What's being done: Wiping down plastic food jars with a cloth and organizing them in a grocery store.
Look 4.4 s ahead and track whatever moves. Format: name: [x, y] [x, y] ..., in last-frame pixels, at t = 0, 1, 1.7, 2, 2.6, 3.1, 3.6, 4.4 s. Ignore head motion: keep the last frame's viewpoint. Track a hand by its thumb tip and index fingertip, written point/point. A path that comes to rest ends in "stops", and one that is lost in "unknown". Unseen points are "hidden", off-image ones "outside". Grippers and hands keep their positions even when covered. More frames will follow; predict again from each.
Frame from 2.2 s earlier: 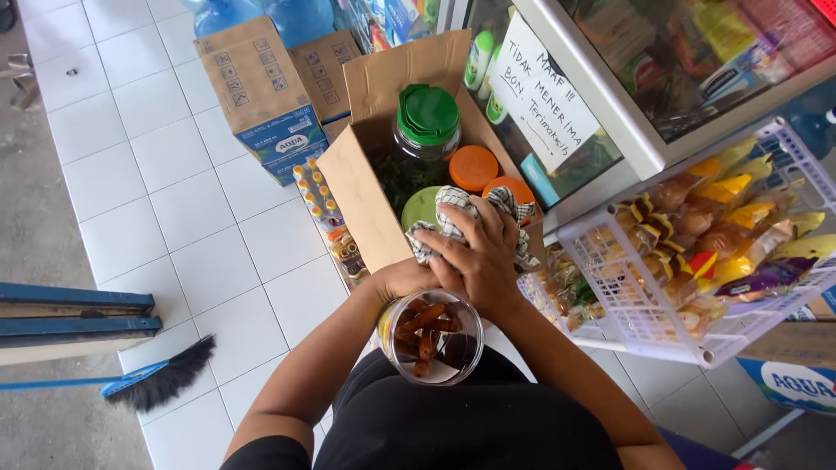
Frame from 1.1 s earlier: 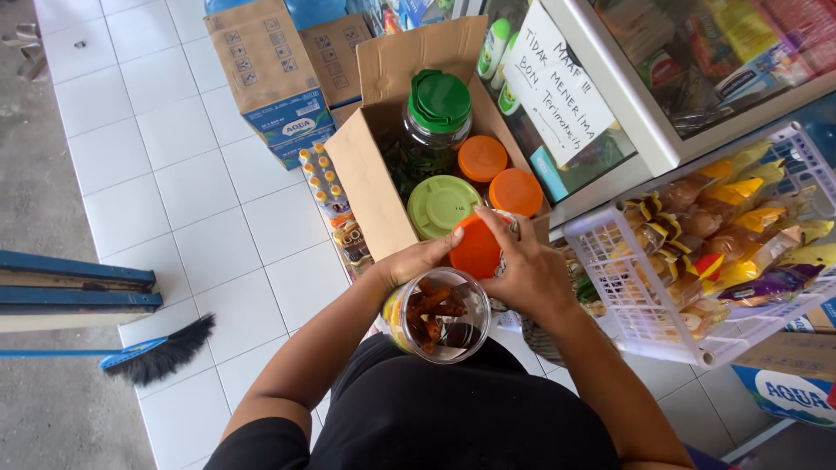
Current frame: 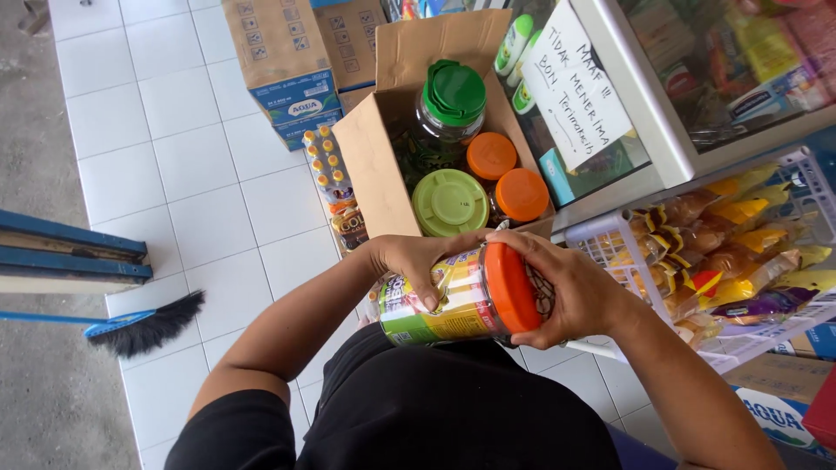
checkered cloth: [541, 294] [611, 303] [624, 311] [699, 329] [614, 325] [619, 330] [597, 332] [572, 273]
jar with yellow-green label: [444, 298] [506, 311] [484, 324] [497, 314] [500, 319] [524, 300] [546, 288] [563, 322]
orange lid of yellow-label jar: [513, 287] [539, 284] [617, 322] [630, 289] [551, 301] [565, 282] [565, 266] [539, 294]
left hand: [430, 311]/[502, 243] [467, 328]/[519, 251] [432, 317]/[517, 287] [441, 317]/[526, 269] [464, 321]/[531, 265] [492, 327]/[535, 235] [517, 321]/[542, 208] [513, 340]/[532, 239]
right hand: [514, 343]/[498, 232] [574, 326]/[558, 227] [629, 389]/[607, 241] [635, 367]/[641, 220] [550, 366]/[538, 237] [552, 334]/[575, 220] [543, 310]/[577, 213] [545, 276]/[547, 239]

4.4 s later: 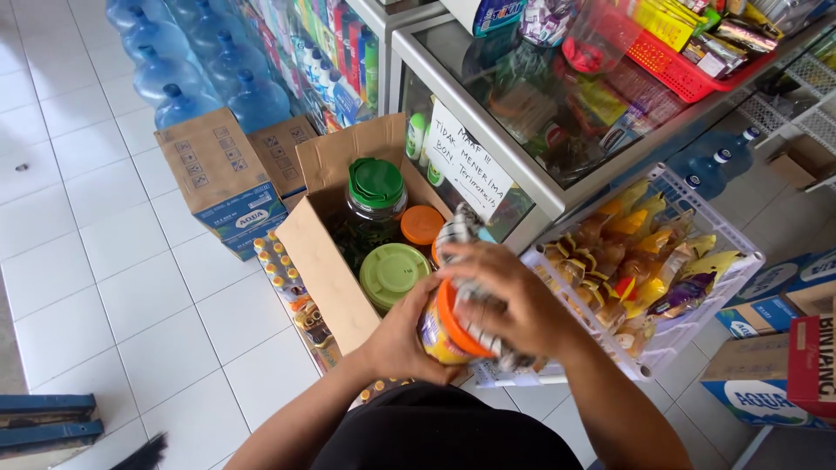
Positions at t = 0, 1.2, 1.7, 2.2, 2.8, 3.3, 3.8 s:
checkered cloth: [481, 294] [477, 327] [584, 351] [556, 336] [531, 329] [536, 336] [463, 268]
jar with yellow-green label: [451, 326] [563, 180] outside hidden hidden hidden [543, 41]
orange lid of yellow-label jar: [464, 320] [516, 145] outside hidden hidden hidden hidden
orange-lidded jar of dark candies: [447, 245] [447, 245] [447, 245] [447, 245] [456, 248] [441, 213] [444, 288]
left hand: [456, 370]/[450, 275] [503, 233]/[464, 164] [538, 54]/[490, 8] unknown
right hand: [459, 302]/[455, 271] [505, 293]/[522, 252] [604, 342]/[619, 322] [570, 323]/[580, 299] [544, 315]/[560, 286] [549, 316]/[565, 292] [456, 314]/[451, 263]

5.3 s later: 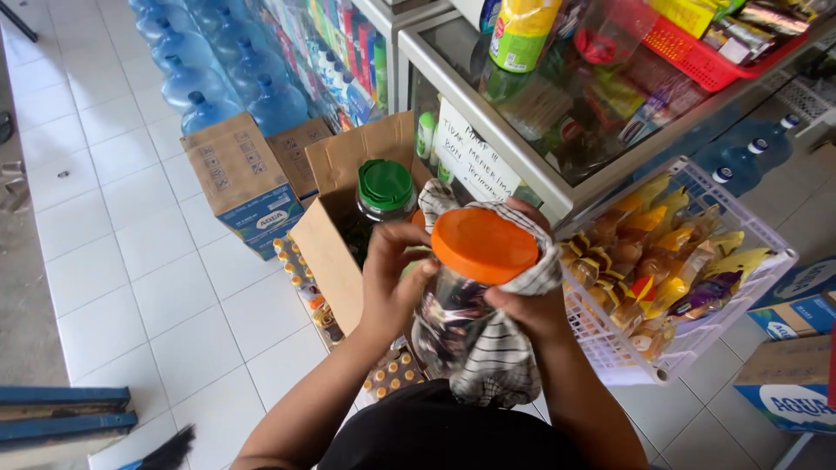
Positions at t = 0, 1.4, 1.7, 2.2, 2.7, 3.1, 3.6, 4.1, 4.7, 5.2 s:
checkered cloth: [503, 326] [473, 320] [549, 262] [627, 110] [561, 66] [598, 98] [566, 166] [564, 136] [578, 126] [567, 174]
jar with yellow-green label: [522, 33] [522, 33] [522, 33] [522, 33] outside [550, 22] [563, 31] [567, 24] [555, 55] [555, 55]
orange-lidded jar of dark candies: [470, 287] [480, 174] [444, 73] outside outside outside outside outside [504, 34] [504, 34]
orange-lidded jar of red candies: [421, 221] [421, 221] [421, 221] [421, 221] [421, 221] [421, 221] [421, 221] [421, 221] [421, 221] [436, 210]
left hand: [435, 270]/[417, 225] [517, 254]/[435, 163] [484, 146]/[402, 82] [483, 56]/[406, 24] [489, 56]/[413, 19] [502, 64]/[437, 7] [499, 50]/outside [501, 36]/outside [460, 55]/[433, 27] [441, 240]/[444, 183]
right hand: [490, 295]/[494, 204] [532, 249]/[505, 237] [588, 223]/[591, 212] [603, 21]/outside outside [548, 26]/outside [569, 110]/[593, 91] [551, 86]/[579, 59] [577, 74]/[605, 64] [572, 183]/[582, 149]

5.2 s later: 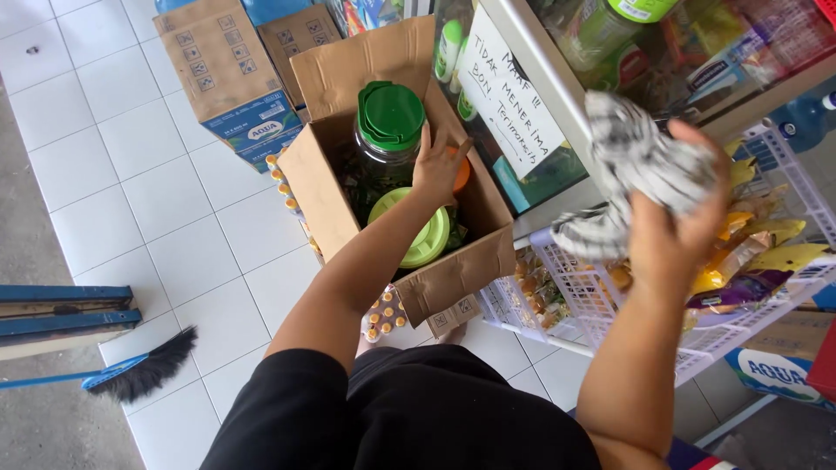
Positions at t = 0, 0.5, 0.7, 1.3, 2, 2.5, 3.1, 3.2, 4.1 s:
checkered cloth: [634, 170] [642, 309] [499, 323] [622, 332] [515, 312] [534, 376] [508, 347] [519, 353] [644, 269]
orange-lidded jar of red candies: [455, 171] [465, 171] [499, 245] [513, 290] [501, 302] [530, 338] [521, 281] [532, 287] [552, 287]
left hand: [455, 202]/[468, 135] [452, 204]/[452, 113] [482, 281]/[465, 153] [500, 317]/[493, 213] [508, 317]/[491, 223] [477, 274]/[512, 224] [474, 272]/[532, 225] [479, 269]/[532, 223] [499, 281]/[526, 240]
right hand: [637, 183]/[665, 140] [660, 316]/[683, 279] [544, 283]/[558, 246] [599, 347]/[644, 292] [527, 294]/[569, 257] [515, 374]/[595, 270] [529, 339]/[543, 284] [542, 340]/[557, 281] [618, 286]/[631, 257]

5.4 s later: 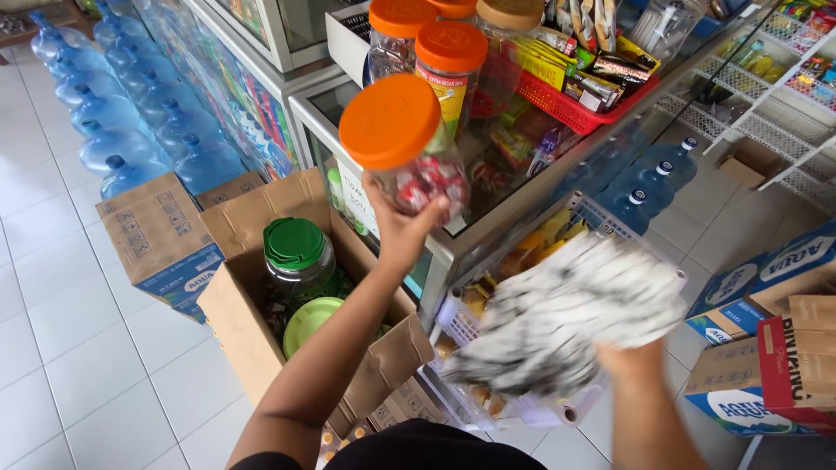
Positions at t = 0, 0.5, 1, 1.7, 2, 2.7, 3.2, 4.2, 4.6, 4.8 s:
checkered cloth: [568, 313] [596, 164] [533, 99] [668, 141] [678, 154] [593, 129] [583, 132] [580, 400] [592, 403] [590, 403]
jar with yellow-green label: [447, 81] [447, 81] [447, 81] [447, 81] [447, 81] [447, 81] [447, 81] [466, 86] [468, 95] [468, 95]
orange lid of yellow-label jar: [451, 46] [451, 46] [451, 46] [451, 46] [451, 46] [451, 46] [451, 46] [475, 48] stops
orange-lidded jar of dark candies: [397, 39] [397, 39] [397, 39] [397, 39] [397, 39] [397, 39] [397, 39] [397, 39] [409, 53] [412, 46]
orange-lidded jar of red candies: [405, 146] [448, 126] [448, 119] [542, 99] [540, 78] [512, 54] [504, 44] stops
clear jar with tan lid: [500, 55] [500, 55] [491, 53] [611, 86] [617, 104] [550, 84] [542, 75] [555, 83] stops
left hand: [447, 204]/[381, 159] [458, 185]/[387, 146] [456, 188]/[385, 150] [530, 162]/[476, 114] [534, 134]/[479, 101] [509, 142]/[480, 111] [510, 140]/[485, 108] [465, 145]/[427, 105] [411, 84]/[371, 83] [422, 80]/[382, 81]
right hand: [586, 292]/[576, 274] [566, 131]/[591, 116] [484, 47]/outside [616, 84]/outside [619, 104]/[668, 8] [545, 78]/outside [533, 72]/outside [615, 356]/[627, 329] [647, 385]/[659, 362] [643, 385]/[656, 364]

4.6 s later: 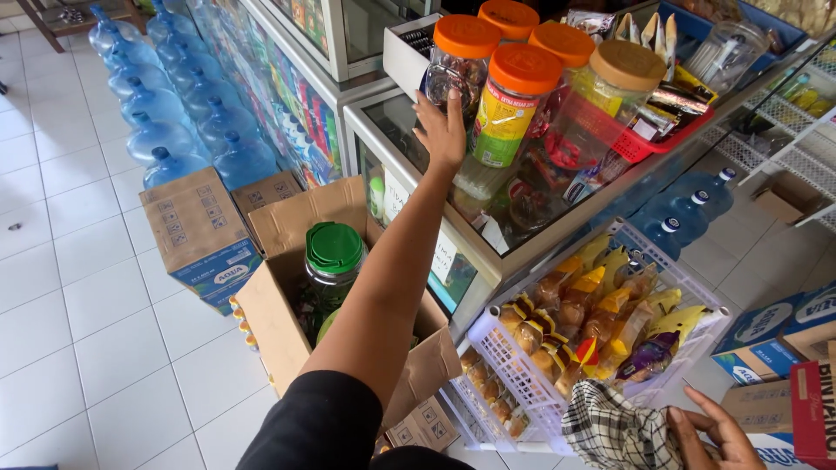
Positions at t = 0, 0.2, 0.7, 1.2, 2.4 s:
checkered cloth: [617, 428] [614, 427] [612, 430] [611, 427] [417, 320]
left hand: [453, 94]/[412, 91] [464, 92]/[423, 90] [480, 102]/[440, 78] [486, 101]/[446, 77] [344, 266]/[320, 231]
right hand: [677, 414]/[690, 391] [672, 414]/[686, 393] [658, 404]/[671, 383] [653, 398]/[668, 379] [383, 350]/[389, 317]

